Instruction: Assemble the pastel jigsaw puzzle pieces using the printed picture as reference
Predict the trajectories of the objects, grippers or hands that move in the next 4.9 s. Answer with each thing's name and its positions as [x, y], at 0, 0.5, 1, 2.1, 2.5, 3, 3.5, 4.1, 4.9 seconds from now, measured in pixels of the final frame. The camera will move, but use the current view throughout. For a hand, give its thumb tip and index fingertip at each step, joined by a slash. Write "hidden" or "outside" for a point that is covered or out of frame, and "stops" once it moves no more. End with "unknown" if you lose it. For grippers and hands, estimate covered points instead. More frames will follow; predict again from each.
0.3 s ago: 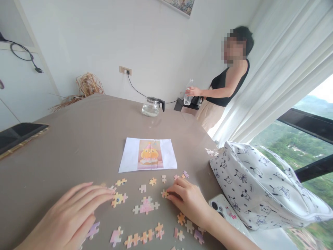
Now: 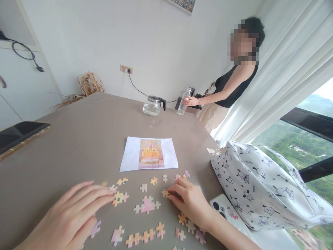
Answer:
yellow puzzle section with blue eye: [121, 198] [124, 198] [126, 196] [131, 194] [129, 193] [129, 194] [129, 196] [128, 197] [128, 199]
yellow and pink puzzle piece: [165, 193] [165, 193] [165, 193] [164, 192] [123, 209] [119, 209] [120, 206] [119, 204] [115, 203]
left hand: [94, 213]/[114, 200] [95, 218]/[119, 204] [97, 217]/[119, 202] [105, 217]/[124, 196] [104, 208]/[118, 197] [107, 212]/[119, 209] [114, 204]/[117, 207] [113, 201]/[115, 203] [109, 202]/[112, 204]
right hand: [172, 195]/[169, 194] [173, 195]/[169, 194] [170, 197]/[167, 193] [171, 196]/[166, 194] [131, 211]/[131, 207] [137, 196]/[134, 194] [135, 197]/[132, 197] [131, 204]/[129, 203] [135, 188]/[130, 188]

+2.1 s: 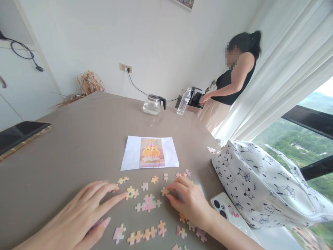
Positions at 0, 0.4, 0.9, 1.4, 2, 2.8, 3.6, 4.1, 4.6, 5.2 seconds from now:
yellow and pink puzzle piece: [165, 191] [125, 207] [120, 208] [121, 205] [120, 202] [116, 202] [113, 203] [110, 205] [112, 206] [109, 206]
narrow yellow puzzle piece: [123, 180] [123, 180] [123, 180] [123, 180] [123, 180] [123, 180] [121, 192] [119, 202] [124, 193] [128, 185]
left hand: [107, 215]/[126, 195] [105, 206]/[119, 196] [109, 210]/[120, 208] [115, 203]/[118, 205] [114, 200]/[117, 202] [110, 201]/[113, 203] [106, 201]/[110, 202] [105, 204]/[109, 204] [107, 206]/[109, 206] [101, 189]/[102, 201]
right hand: [172, 194]/[167, 192] [132, 209]/[132, 205] [138, 195]/[135, 193] [136, 196]/[133, 195] [132, 202]/[130, 201] [136, 187]/[131, 187] [131, 190]/[128, 191] [130, 197]/[127, 200] [135, 188]/[133, 191] [140, 183]/[136, 185]

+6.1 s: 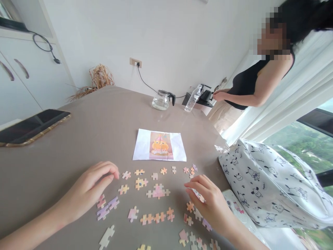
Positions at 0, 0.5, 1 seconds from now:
right hand: [190, 188]/[184, 188] [197, 190]/[191, 190] [197, 193]/[189, 194]

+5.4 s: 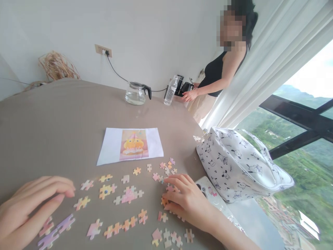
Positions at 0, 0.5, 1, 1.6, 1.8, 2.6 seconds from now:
orange puzzle piece: [164, 201] hidden hidden [116, 220] stops
right hand: [164, 203]/[164, 200] [163, 194]/[161, 200] [126, 216]/[118, 220] [125, 215]/[115, 222] [124, 214]/[115, 224] [127, 207]/[115, 213]

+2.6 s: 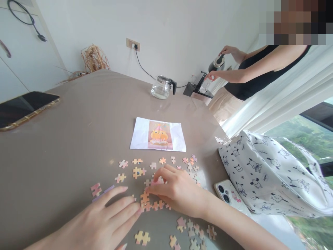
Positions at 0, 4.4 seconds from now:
orange puzzle piece: [145, 197] [157, 198]
left hand: [136, 243]/[143, 215] [146, 229]/[156, 211]
right hand: [155, 190]/[145, 193] [160, 202]/[163, 203]

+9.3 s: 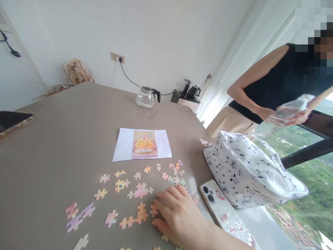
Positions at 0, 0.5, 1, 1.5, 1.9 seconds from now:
right hand: [153, 219]/[155, 208] [157, 215]/[152, 209] [157, 215]/[152, 208] [148, 233]/[142, 215] [148, 233]/[144, 214]

